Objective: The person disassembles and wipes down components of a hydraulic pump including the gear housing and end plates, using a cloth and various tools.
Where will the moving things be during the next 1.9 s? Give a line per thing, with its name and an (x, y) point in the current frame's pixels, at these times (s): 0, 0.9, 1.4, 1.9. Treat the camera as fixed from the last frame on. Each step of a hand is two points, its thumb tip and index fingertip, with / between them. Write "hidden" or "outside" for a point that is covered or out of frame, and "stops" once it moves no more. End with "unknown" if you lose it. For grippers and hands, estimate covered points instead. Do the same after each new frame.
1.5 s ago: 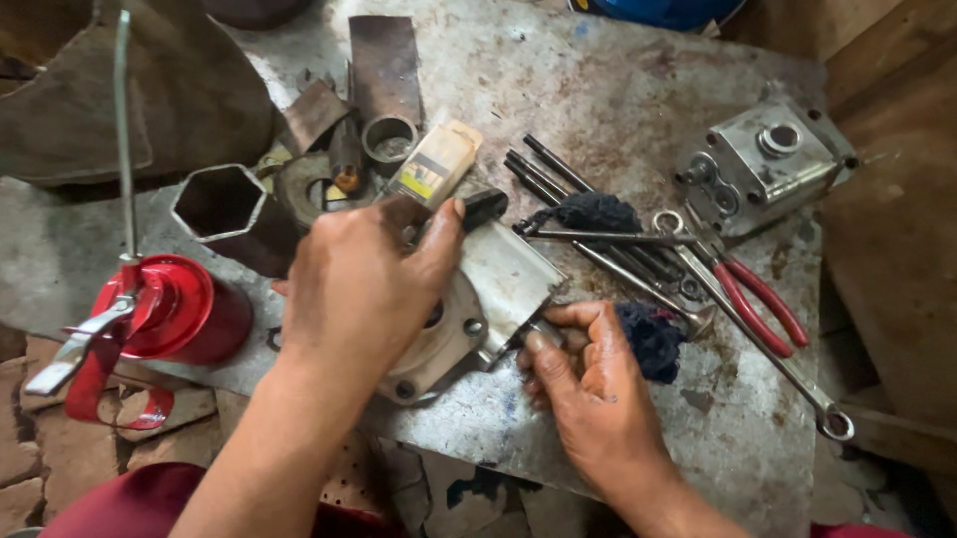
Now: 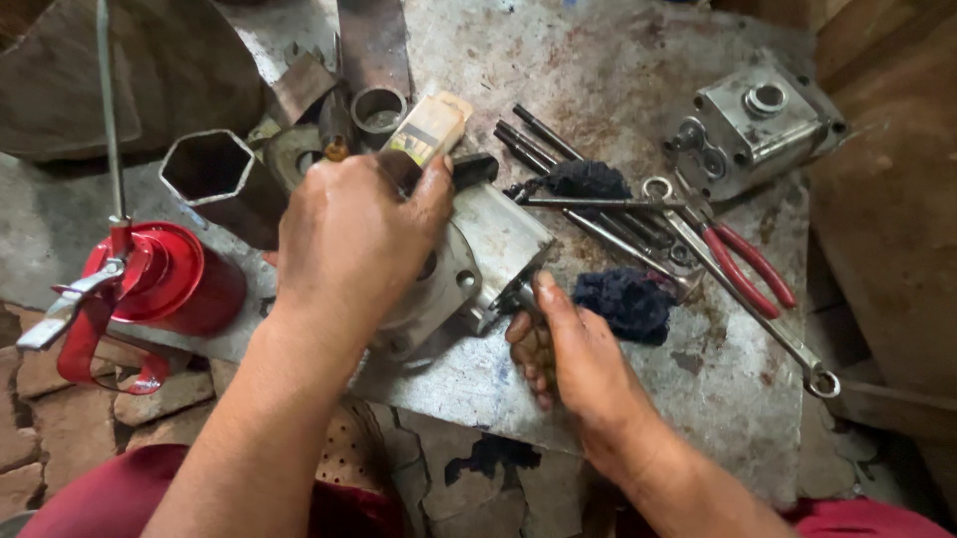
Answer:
silver hydraulic pump housing with round flange: (452, 266) (452, 265) (449, 269) (456, 290)
small metal shaft coupling sleeve: (528, 297) hidden hidden (585, 288)
left hand: (443, 165)/(409, 184) (442, 165)/(402, 191) (437, 168)/(399, 186) (430, 148)/(448, 181)
right hand: (547, 283)/(526, 328) (542, 284)/(532, 312) (571, 298)/(556, 330) (562, 306)/(574, 274)

